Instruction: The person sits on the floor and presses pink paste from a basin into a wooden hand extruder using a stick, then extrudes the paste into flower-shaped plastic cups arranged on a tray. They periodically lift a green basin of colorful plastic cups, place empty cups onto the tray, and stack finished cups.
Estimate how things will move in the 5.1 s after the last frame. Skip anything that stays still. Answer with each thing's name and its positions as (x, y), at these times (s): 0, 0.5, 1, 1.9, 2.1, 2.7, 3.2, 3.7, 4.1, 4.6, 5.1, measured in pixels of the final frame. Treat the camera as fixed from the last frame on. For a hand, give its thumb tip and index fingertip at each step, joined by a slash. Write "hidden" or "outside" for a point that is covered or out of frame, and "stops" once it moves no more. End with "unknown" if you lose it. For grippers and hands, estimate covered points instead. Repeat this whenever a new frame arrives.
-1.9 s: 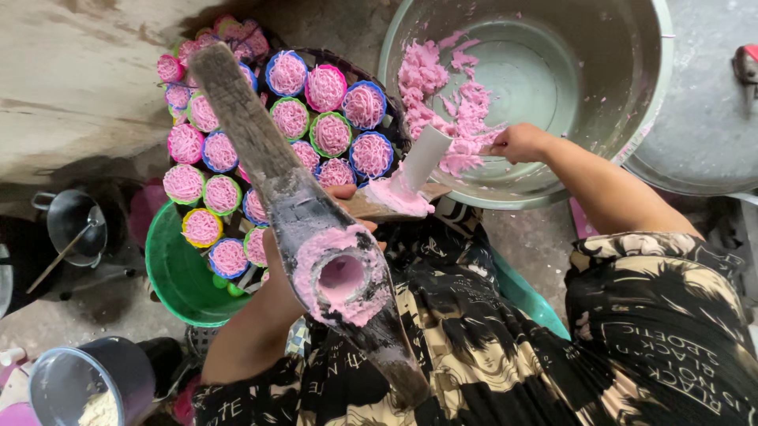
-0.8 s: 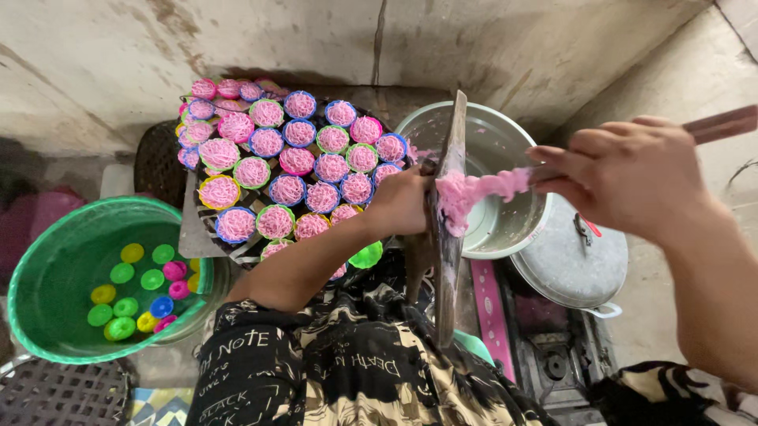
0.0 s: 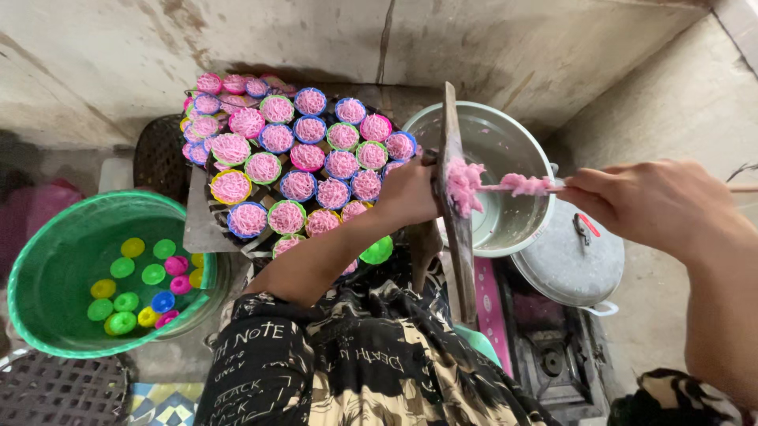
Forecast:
dark wooden extruder half with metal barrel: (455, 199) (426, 190) (439, 192) (441, 168) (478, 161) (456, 139) (455, 143) (363, 108) (343, 175) (362, 203) (369, 202)
wooden extruder half with white plunger: (422, 254) (432, 259) (441, 264) (439, 222) (460, 203) (449, 206) (447, 221) (437, 208) (474, 202) (406, 181) (418, 178)
wooden paste stick: (604, 187) (584, 187) (554, 202) (598, 157) (505, 169) (519, 187) (509, 177) (470, 226) stops
left hand: (452, 197)/(446, 175) (416, 181)/(418, 173) (433, 182)/(431, 172) (436, 169)/(429, 155) (459, 159)/(455, 140) (449, 140)/(445, 129) (456, 146)/(459, 134) (401, 147)/(409, 123) (363, 207)/(370, 156) (357, 224)/(361, 198) (368, 231)/(370, 143)
right hand: (562, 200)/(576, 185) (552, 193)/(565, 182) (538, 209)/(549, 195) (585, 158)/(601, 150) (517, 184)/(519, 180) (526, 190)/(537, 181) (514, 184)/(522, 180) (501, 173)/(467, 177) (516, 230)/(428, 196) (398, 269)/(413, 204) (449, 268)/(404, 245)

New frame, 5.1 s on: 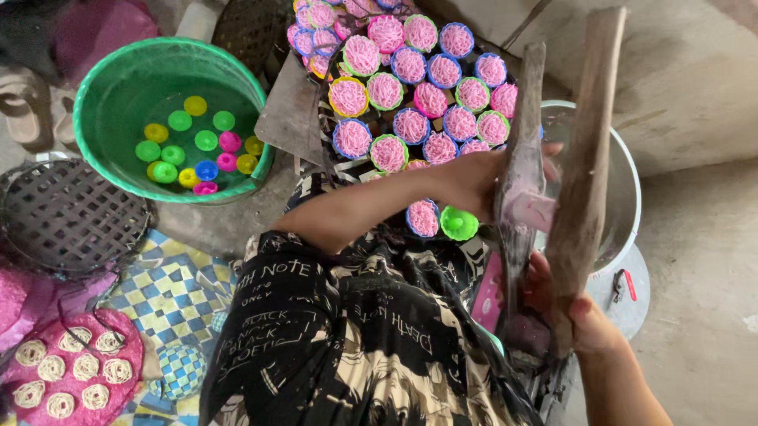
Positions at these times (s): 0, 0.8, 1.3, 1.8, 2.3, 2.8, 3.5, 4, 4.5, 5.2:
dark wooden extruder half with metal barrel: (521, 201) (499, 222) (491, 215) (483, 213) (605, 279) (508, 340) (482, 280) (484, 288) stops
wooden extruder half with white plunger: (583, 201) (545, 224) (530, 217) (520, 221) (659, 293) (530, 342) (504, 285) stops
green plastic basin: (172, 121) (172, 121) (172, 121) (172, 121) (172, 121) (157, 106) (160, 107) (59, 128) (76, 39) (572, 8)
blue plastic cup: (206, 170) (206, 170) (206, 170) (206, 170) (206, 170) (206, 170) (193, 170) (138, 167) (84, 17) outside
left hand: (503, 227)/(558, 147) (471, 73)/(493, 95) (466, 70)/(478, 98) (464, 82)/(470, 103) unknown
right hand: (594, 305)/(516, 250) (591, 283)/(549, 282) (567, 277)/(547, 287) (544, 284)/(534, 278) (601, 406)/(561, 352) (549, 394)/(506, 388) (507, 285)/(487, 278) (504, 295)/(511, 279) (577, 266)/(580, 234) (706, 125)/(744, 87)

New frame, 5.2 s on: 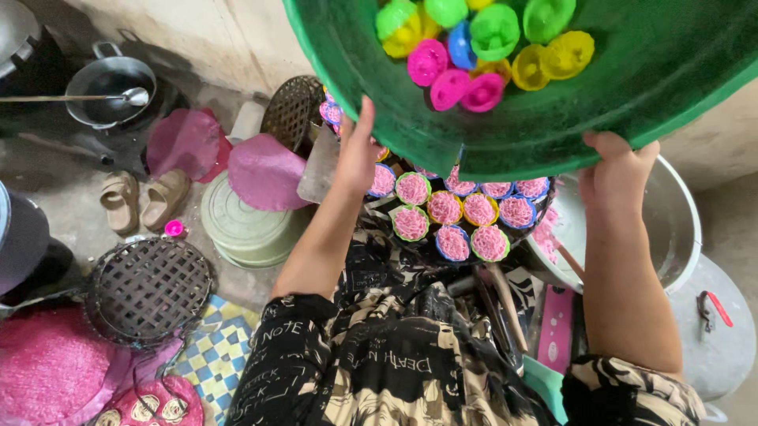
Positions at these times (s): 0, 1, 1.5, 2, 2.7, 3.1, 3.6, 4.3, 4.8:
dark wooden extruder half with metal barrel: (491, 314) (491, 314) (491, 314) (491, 314) (457, 318) (451, 307) (501, 292) (512, 290) (512, 290)
wooden extruder half with white plunger: (508, 308) (508, 308) (508, 308) (508, 308) (471, 317) (464, 303) (515, 291) (524, 292) (524, 292)
green plastic basin: (509, 71) (541, 81) (561, 73) (249, 120) (218, 200) (226, 200) (232, 197) stops
blue plastic cup: (463, 45) (491, 197) (491, 197) (491, 197) (491, 197) (491, 197) (491, 197) (496, 188) (497, 188)
pink plastic cup: hidden (448, 99) (433, 108) stops
yellow plastic cup: hidden (479, 117) (454, 114) stops
left hand: (366, 105)/(365, 88) (371, 69)/(399, 65) (392, 28)/(405, 24) (175, 152)/(196, 129) (234, 233)/(249, 231) (242, 216)/(259, 212) (310, 184)/(292, 170) (464, 223)/(459, 220) (458, 220)/(454, 219)
right hand: (593, 137)/(608, 106) (653, 116)/(710, 92) (702, 58)/(721, 33) (694, 287)/(677, 243) (459, 356)/(487, 329) (454, 355)/(482, 325) (507, 322)/(529, 298) (505, 217)/(491, 184) (499, 215)/(496, 171)

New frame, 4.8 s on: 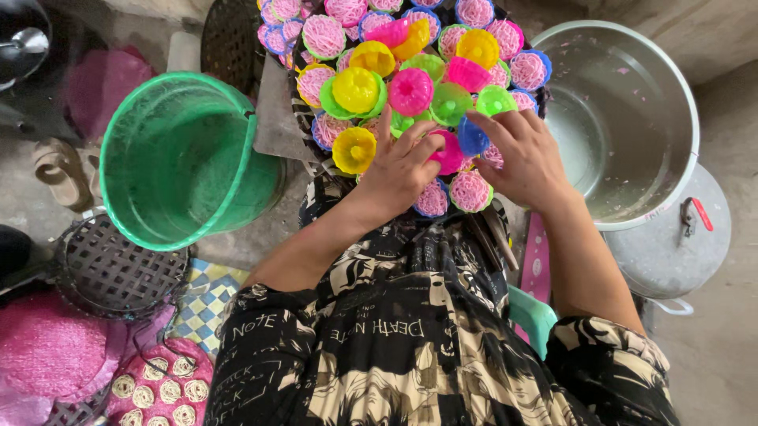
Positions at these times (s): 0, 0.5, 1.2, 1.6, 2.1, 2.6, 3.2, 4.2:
blue plastic cup: (473, 135) (497, 132) (492, 155) stops
pink plastic cup: (443, 151) (447, 171) (448, 173) stops
pink plastic cup: (410, 91) (410, 91) (410, 91) (410, 91) (410, 91) (410, 91) (410, 91) (421, 108)
pink plastic cup: (468, 73) (468, 73) (468, 73) (468, 73) (472, 75) (534, 67) stops
yellow plastic cup: (354, 150) (354, 150) (354, 150) (357, 150) (359, 149) (362, 149) (345, 143) (371, 149)
green plastic cup: (407, 121) (407, 121) (407, 121) (407, 121) (407, 121) (407, 121) (421, 128) (410, 165)
green plastic cup: (495, 103) (495, 103) (495, 103) (508, 111) (515, 116) stops
left hand: (432, 171)/(428, 170) (430, 190)/(433, 187) (438, 183)/(443, 172) (422, 141)/(423, 125) (397, 145)/(397, 126) (356, 138)/(351, 122) (407, 139)/(402, 138) (368, 167)/(362, 138)
right hand: (477, 161)/(471, 111) (514, 137)/(517, 118) (532, 104)/(538, 102) (531, 110)/(533, 97) (483, 82)/(489, 66) (543, 87)/(537, 81) (476, 128)/(477, 123) (420, 117)/(440, 81)

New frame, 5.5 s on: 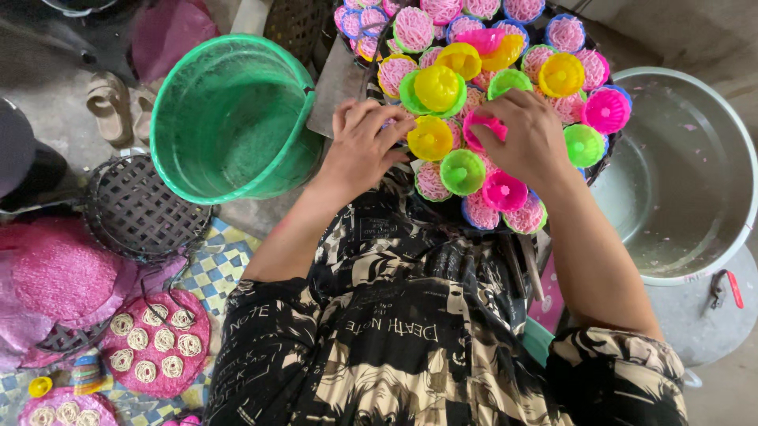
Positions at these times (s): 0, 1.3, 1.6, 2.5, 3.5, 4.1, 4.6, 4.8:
pink plastic cup: (483, 130) (499, 130) stops
yellow plastic cup: (436, 88) (480, 53) (526, 47) (536, 95) (468, 98) stops
yellow plastic cup: (459, 60) (459, 60) (459, 60) (459, 60) (473, 57) (483, 43) outside (477, 1)
green plastic cup: (448, 99) (428, 73) (425, 35) (419, 38) (432, 43) (432, 43) (451, 32) (450, 34)
green plastic cup: (415, 98) (415, 98) (415, 98) (435, 71) (415, 85) (423, 97) (426, 83) (426, 83)
left hand: (403, 161)/(412, 125) (412, 91)/(407, 87) (405, 61)/(404, 58) (422, 111)/(415, 101) (409, 117)/(408, 110) (422, 121)/(423, 103) (437, 41)/(435, 24) (435, 37)/(432, 19)
right hand: (476, 129)/(480, 113) (509, 47)/(511, 36) (565, 48)/(559, 39) (577, 98)/(566, 79) (497, 56)/(507, 49) (520, 27)/(522, 22) outside outside

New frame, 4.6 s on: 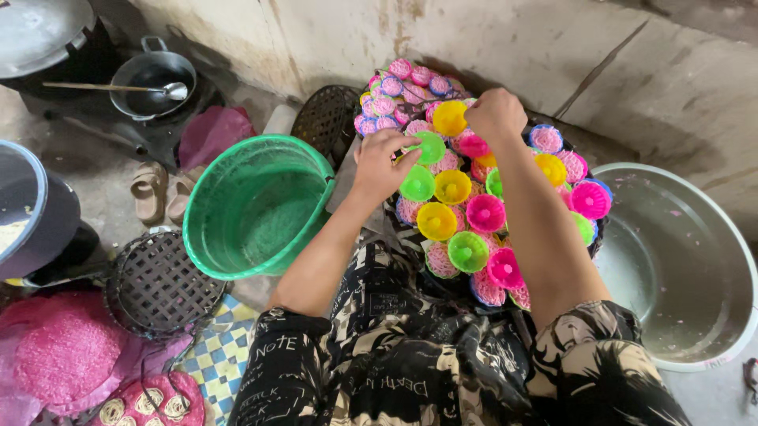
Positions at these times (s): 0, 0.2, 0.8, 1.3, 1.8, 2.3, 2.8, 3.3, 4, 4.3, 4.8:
pink plastic cup: (473, 144) (473, 144) (473, 144) (473, 144) (473, 144) (483, 171) (486, 175) (479, 158) (471, 161) stops
yellow plastic cup: (550, 170) (550, 170) (550, 170) (550, 170) (550, 170) (550, 170) (547, 175) (549, 203) stops
yellow plastic cup: (486, 159) (486, 159) (475, 165) (481, 148) (492, 150) (510, 154) (515, 161) stops
green plastic cup: (428, 148) (428, 148) (421, 152) (421, 152) (421, 152) (421, 152) (421, 152) (421, 152) (427, 162) (429, 166) (425, 153)
left hand: (418, 154)/(416, 143) (416, 151)/(414, 139) (433, 114)/(433, 115) (427, 112)/(429, 115) (456, 113)/(452, 106) (494, 184)/(493, 173) (497, 190)/(496, 179) (485, 195)/(484, 181) (463, 179)/(462, 168) (454, 175)/(450, 166) (439, 178)/(438, 167)
right hand: (476, 111)/(477, 108) (470, 117)/(478, 114) (461, 170)/(460, 161) (474, 181)/(469, 171) (501, 152)/(512, 137) (523, 153)/(526, 144) (559, 173)/(563, 164) (560, 199)/(559, 188) (522, 188)/(530, 185) (523, 192)/(532, 189) (530, 158)/(530, 148)

